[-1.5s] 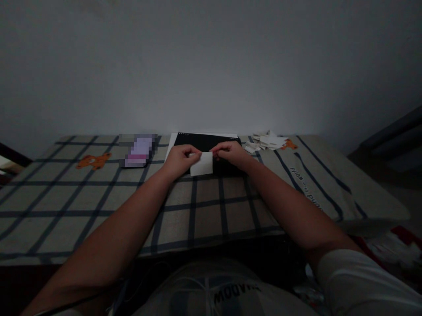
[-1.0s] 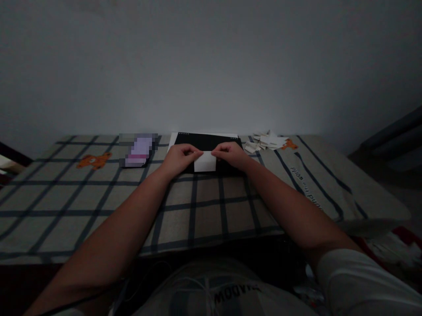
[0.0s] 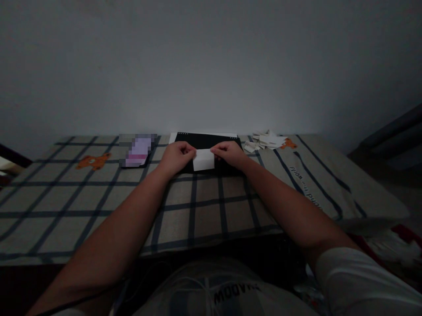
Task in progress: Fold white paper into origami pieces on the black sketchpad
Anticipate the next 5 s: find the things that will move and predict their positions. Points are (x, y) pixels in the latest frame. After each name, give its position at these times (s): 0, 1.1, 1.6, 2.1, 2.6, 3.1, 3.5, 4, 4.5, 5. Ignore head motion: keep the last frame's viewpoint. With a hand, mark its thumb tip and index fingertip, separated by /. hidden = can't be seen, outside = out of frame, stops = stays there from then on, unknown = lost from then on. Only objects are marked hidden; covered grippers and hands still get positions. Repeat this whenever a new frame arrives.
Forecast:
white origami paper: (204, 160) (208, 159) (205, 152) (207, 162) (206, 168) (201, 155) stops
left hand: (195, 152)/(195, 153) (200, 153)/(200, 155) (196, 148)/(195, 151) (201, 154)/(201, 155) (202, 158)/(201, 160) (196, 149)/(196, 149) (195, 149)/(196, 149) (198, 151)/(198, 149) stops
right hand: (211, 150)/(209, 153) (213, 148)/(211, 149) (213, 146)/(213, 149) (211, 153)/(210, 154) (207, 157)/(206, 156) (208, 164)/(205, 157) (210, 164)/(204, 156) (209, 157)/(207, 158) (208, 157)/(210, 159) (212, 155)/(204, 152)

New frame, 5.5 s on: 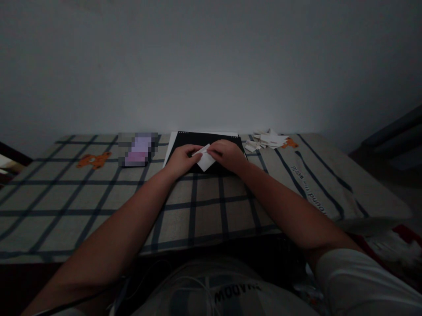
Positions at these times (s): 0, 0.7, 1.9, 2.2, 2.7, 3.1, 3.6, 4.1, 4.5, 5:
right hand: (209, 152)/(207, 154) (213, 148)/(210, 149) (211, 147)/(212, 148) (212, 148)/(213, 149) (211, 148)/(213, 150) (211, 148)/(213, 151) (208, 153)/(206, 151) (208, 155)/(206, 152) (213, 155)/(206, 151) (215, 149)/(209, 144)

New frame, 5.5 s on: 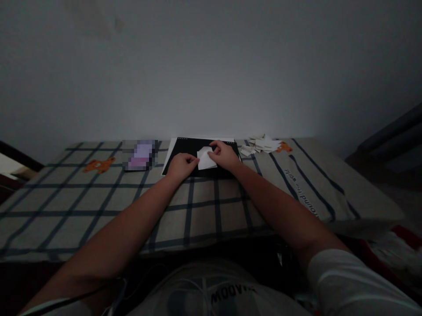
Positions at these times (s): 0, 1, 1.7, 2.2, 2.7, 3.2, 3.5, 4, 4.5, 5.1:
left hand: (199, 160)/(197, 164) (207, 169)/(209, 161) (204, 169)/(208, 164) (201, 170)/(205, 164) (201, 170)/(204, 165) (203, 171)/(207, 165) (205, 174)/(207, 165) (205, 174)/(207, 164) (205, 174)/(206, 164) (205, 174)/(204, 160)
right hand: (209, 154)/(208, 148) (213, 153)/(207, 145) (213, 152)/(208, 149) (214, 156)/(212, 157) (212, 159)/(209, 155) (211, 155)/(212, 157) (211, 157)/(211, 158) (212, 159)/(212, 160) (214, 161)/(213, 164) (213, 163)/(212, 165)

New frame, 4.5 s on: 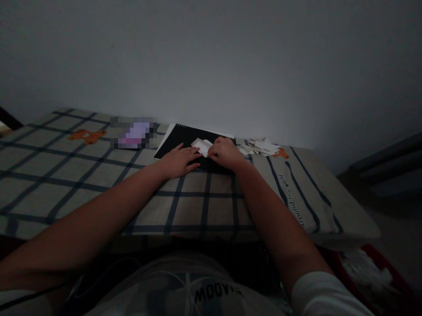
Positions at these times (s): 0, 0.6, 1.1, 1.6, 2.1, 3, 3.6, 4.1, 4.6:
right hand: (210, 154)/(209, 157) (209, 156)/(208, 158) (210, 157)/(207, 159) (210, 158)/(208, 159) (210, 158)/(208, 160) (210, 158)/(208, 159) (210, 157)/(208, 158) (211, 158)/(209, 159) (205, 161)/(206, 159)

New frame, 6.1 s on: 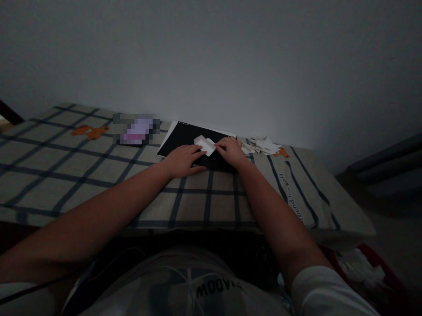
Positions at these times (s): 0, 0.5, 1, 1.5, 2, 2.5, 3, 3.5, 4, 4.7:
white origami paper: (206, 146) (204, 147) (205, 147) (206, 147) (208, 148) (205, 151) (206, 150) (209, 156) (204, 159) (205, 148)
left hand: (205, 169)/(205, 153) (205, 169)/(206, 153) (205, 169)/(204, 152) (205, 165)/(203, 153) (204, 164)/(205, 157) (204, 162)/(204, 160) (204, 161)/(205, 161) (202, 159)/(202, 161) (197, 155)/(198, 154) (202, 162)/(206, 153)
right hand: (216, 146)/(213, 146) (210, 150)/(207, 146) (209, 154)/(205, 148) (209, 154)/(207, 149) (210, 152)/(211, 156) (207, 152)/(204, 141) (207, 153)/(205, 144) (214, 150)/(209, 135) (213, 154)/(209, 151) (213, 150)/(210, 150)

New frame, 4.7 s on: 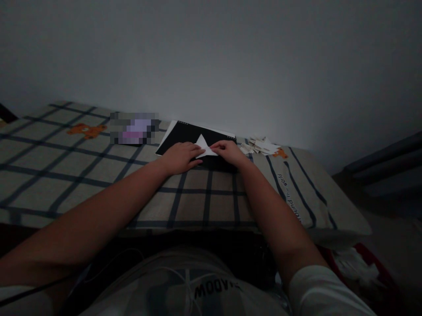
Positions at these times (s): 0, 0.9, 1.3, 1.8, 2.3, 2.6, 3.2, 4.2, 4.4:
white origami paper: (204, 147) (203, 147) (202, 147) (202, 148) (198, 155) (197, 158) (199, 159) (197, 156) (198, 151)
left hand: (202, 162)/(205, 153) (202, 163)/(204, 155) (202, 162)/(203, 155) (202, 159)/(203, 154) (201, 152)/(200, 153) (202, 153)/(201, 153) (202, 152)/(201, 154) (200, 150)/(200, 150) (199, 149)/(198, 148)
right hand: (212, 150)/(209, 150) (208, 158)/(208, 156) (209, 157)/(209, 157) (211, 153)/(209, 154) (207, 151)/(206, 152) (204, 153)/(203, 154) (204, 153)/(202, 154) (205, 151)/(205, 153) (207, 150)/(206, 152)

